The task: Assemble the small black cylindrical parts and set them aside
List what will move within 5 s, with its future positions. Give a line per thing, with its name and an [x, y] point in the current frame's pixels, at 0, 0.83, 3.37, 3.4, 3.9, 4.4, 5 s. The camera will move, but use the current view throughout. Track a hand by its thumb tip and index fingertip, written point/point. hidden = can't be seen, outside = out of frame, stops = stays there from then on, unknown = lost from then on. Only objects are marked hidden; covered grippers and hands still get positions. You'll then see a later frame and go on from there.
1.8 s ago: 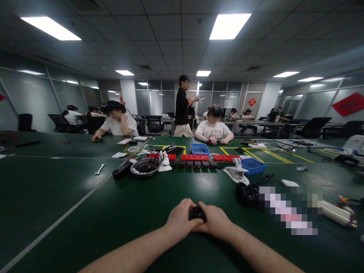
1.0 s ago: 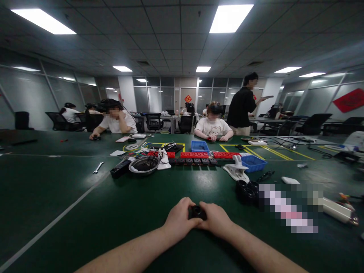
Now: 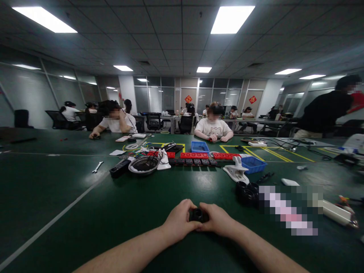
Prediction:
black cylindrical base: [193, 217] [193, 217] [190, 217] [190, 216] [187, 212] [188, 211] [190, 210]
left hand: [199, 226]/[195, 213] [202, 227]/[197, 213] [201, 224]/[196, 210] [201, 224]/[196, 210] [197, 220]/[194, 208] [197, 222]/[194, 208] [196, 215]/[193, 206]

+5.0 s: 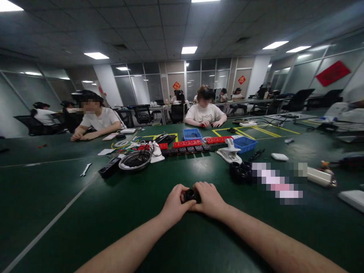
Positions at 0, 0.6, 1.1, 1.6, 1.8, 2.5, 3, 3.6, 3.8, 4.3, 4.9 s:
left hand: [193, 201]/[189, 193] [195, 205]/[191, 197] [195, 205]/[192, 198] [196, 210]/[191, 201] [195, 207]/[191, 199] [194, 207]/[189, 198] [194, 206]/[193, 195] [192, 204]/[188, 195] [193, 206]/[192, 196] [194, 208]/[190, 198] [195, 210]/[191, 191]
right hand: [188, 207]/[193, 192] [193, 211]/[196, 199] [194, 214]/[192, 200] [193, 216]/[197, 202] [190, 216]/[194, 199] [189, 212]/[196, 200] [198, 211]/[196, 202] [188, 213]/[196, 199] [196, 212]/[192, 198] [193, 213]/[197, 202] [191, 204]/[190, 189]

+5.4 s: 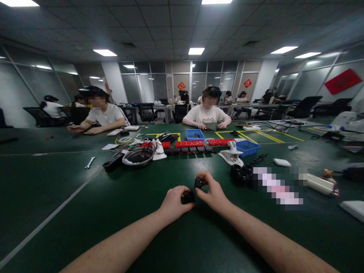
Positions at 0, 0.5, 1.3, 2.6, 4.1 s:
black cylindrical cap: [200, 182] [208, 188] [211, 198] [210, 194] hidden
black cylindrical base: [188, 197] [182, 192] [195, 211] [211, 202] hidden
left hand: [193, 204]/[191, 194] [189, 198]/[183, 190] [201, 231]/[190, 211] [202, 227]/[198, 214] [200, 218]/[198, 212]
right hand: [199, 189]/[197, 177] [205, 195]/[205, 182] [190, 216]/[191, 211] [206, 207]/[210, 190] [261, 172]/[264, 165]

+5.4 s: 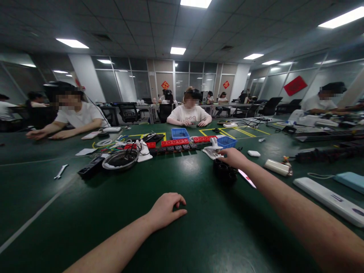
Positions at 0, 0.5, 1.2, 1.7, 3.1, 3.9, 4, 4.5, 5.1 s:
black cylindrical two-piece assembly: hidden hidden [168, 194] [169, 193] [176, 195] stops
left hand: [187, 211]/[186, 206] [187, 213]/[186, 206] [168, 194]/[163, 171] [168, 206]/[169, 191] [177, 206]/[180, 189] [176, 205]/[179, 189] [176, 205]/[179, 189] [179, 202]/[175, 189] [175, 206]/[178, 190]
right hand: [219, 159]/[218, 156] [215, 162]/[215, 161] [172, 190]/[164, 176] [173, 204]/[167, 192] [183, 206]/[178, 199] [182, 204]/[175, 195] [182, 204]/[177, 197] [178, 204]/[182, 195] [181, 204]/[176, 197]

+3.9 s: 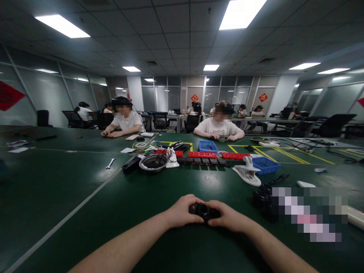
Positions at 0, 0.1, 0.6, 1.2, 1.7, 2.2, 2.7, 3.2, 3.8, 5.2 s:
right hand: [209, 224]/[202, 212] [209, 224]/[204, 215] [204, 223]/[209, 213] [208, 223]/[202, 214] [201, 222]/[208, 213] [207, 225]/[202, 215] [202, 224]/[208, 214] [205, 226]/[202, 213] [202, 227]/[208, 214] [200, 222]/[208, 213]

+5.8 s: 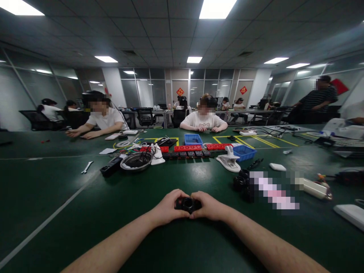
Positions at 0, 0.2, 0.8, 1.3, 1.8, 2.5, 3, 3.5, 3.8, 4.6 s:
left hand: [190, 216]/[189, 201] [189, 212]/[186, 199] [188, 215]/[191, 201] [190, 208]/[185, 198] [189, 212]/[189, 199] [188, 210]/[187, 197] [189, 212]/[189, 197] [189, 209]/[187, 197] [188, 212]/[189, 198] [189, 213]/[189, 199]
right hand: [191, 220]/[193, 208] [186, 216]/[193, 205] [193, 219]/[190, 208] [185, 211]/[192, 204] [192, 214]/[191, 208] [185, 218]/[187, 196] [191, 214]/[191, 204] [185, 213]/[192, 201] [191, 216]/[188, 206] [189, 219]/[185, 201]

